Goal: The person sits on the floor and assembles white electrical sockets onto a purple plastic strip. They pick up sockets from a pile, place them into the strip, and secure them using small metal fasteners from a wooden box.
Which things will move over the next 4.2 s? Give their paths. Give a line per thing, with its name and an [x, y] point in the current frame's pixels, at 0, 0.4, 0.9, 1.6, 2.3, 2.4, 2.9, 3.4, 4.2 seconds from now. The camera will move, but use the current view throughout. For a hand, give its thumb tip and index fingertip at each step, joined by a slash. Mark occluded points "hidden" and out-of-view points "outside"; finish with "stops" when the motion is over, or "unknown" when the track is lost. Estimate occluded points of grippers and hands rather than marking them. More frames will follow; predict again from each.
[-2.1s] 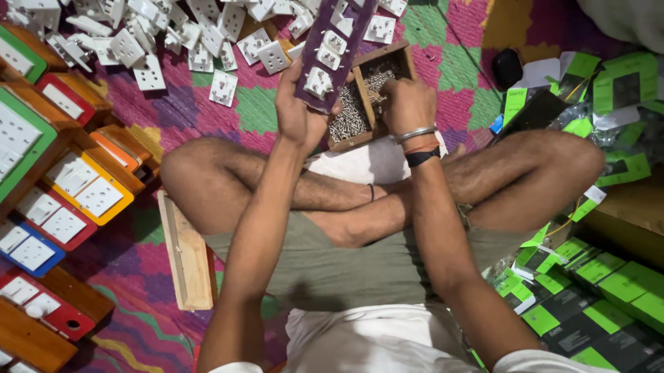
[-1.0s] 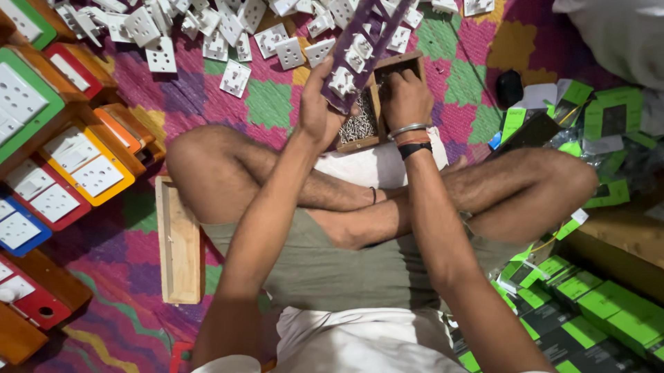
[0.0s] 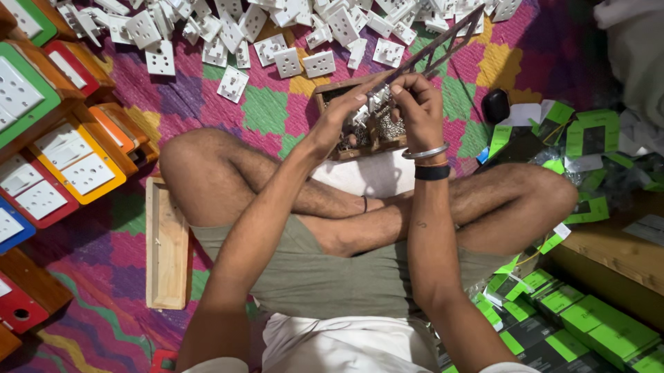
purple plastic strip with white sockets: [410, 68] [407, 69] [403, 67] [415, 73] [417, 75] [403, 69] [356, 61] [366, 59] [394, 61]
left hand: [365, 98]/[383, 73] [361, 99]/[381, 77] [359, 98]/[378, 78] [365, 107]/[381, 85] [365, 104]/[384, 86] [356, 97]/[373, 78] [322, 74]/[342, 55] [329, 79]/[346, 64] [349, 93]/[355, 90]
right hand: [395, 88]/[394, 88] [393, 88]/[392, 86] [386, 91]/[390, 89] [403, 85]/[414, 84] [403, 85]/[416, 80] [408, 83]/[422, 76] [379, 114]/[376, 105] [383, 104]/[384, 99] [373, 94]/[374, 89]

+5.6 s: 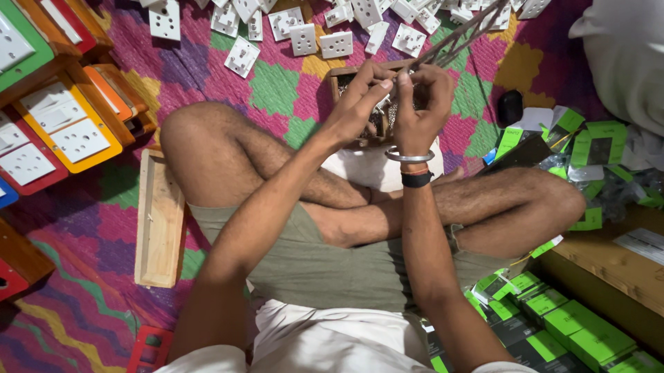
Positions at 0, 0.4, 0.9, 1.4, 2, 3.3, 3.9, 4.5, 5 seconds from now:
purple plastic strip with white sockets: [438, 50] [442, 54] [448, 58] [382, 36] [387, 40] [424, 26] [429, 24] [425, 29] [426, 31]
left hand: [387, 85]/[389, 80] [386, 88]/[389, 86] [390, 93]/[394, 86] [340, 46]/[348, 46] [347, 47]/[356, 48] [354, 50]/[372, 49] [360, 44]/[382, 40] [361, 42]/[385, 46] [360, 42]/[381, 45]
right hand: [404, 76]/[414, 80] [408, 79]/[424, 82] [409, 81]/[429, 78] [404, 107]/[401, 97] [395, 99]/[391, 91] [393, 78]/[388, 79] [395, 75]/[392, 74] [399, 74]/[401, 72] [401, 79]/[407, 73]

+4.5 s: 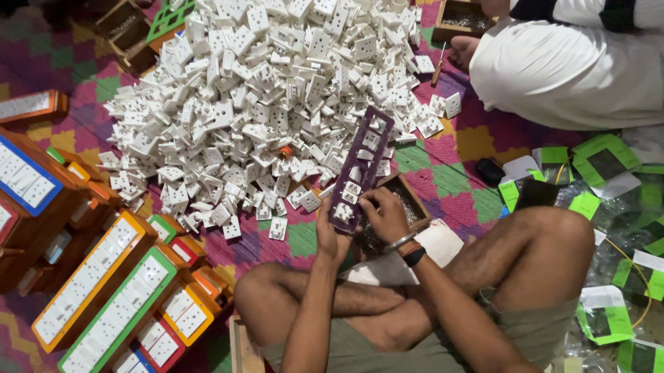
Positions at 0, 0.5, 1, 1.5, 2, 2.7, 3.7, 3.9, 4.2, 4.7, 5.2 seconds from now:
purple plastic strip with white sockets: [361, 170] [359, 172] [359, 169] [357, 169] [356, 170] [362, 170] [359, 169] [361, 170] [361, 172] [357, 169] [346, 166]
right hand: [362, 202]/[364, 199] [358, 205]/[360, 200] [360, 204]/[359, 198] [359, 205]/[357, 198] [357, 205]/[358, 199] [358, 202]/[366, 204] [358, 202]/[362, 199] [358, 200]/[365, 202] [358, 200]/[365, 201] [370, 201]/[367, 196] [378, 197]/[364, 188]

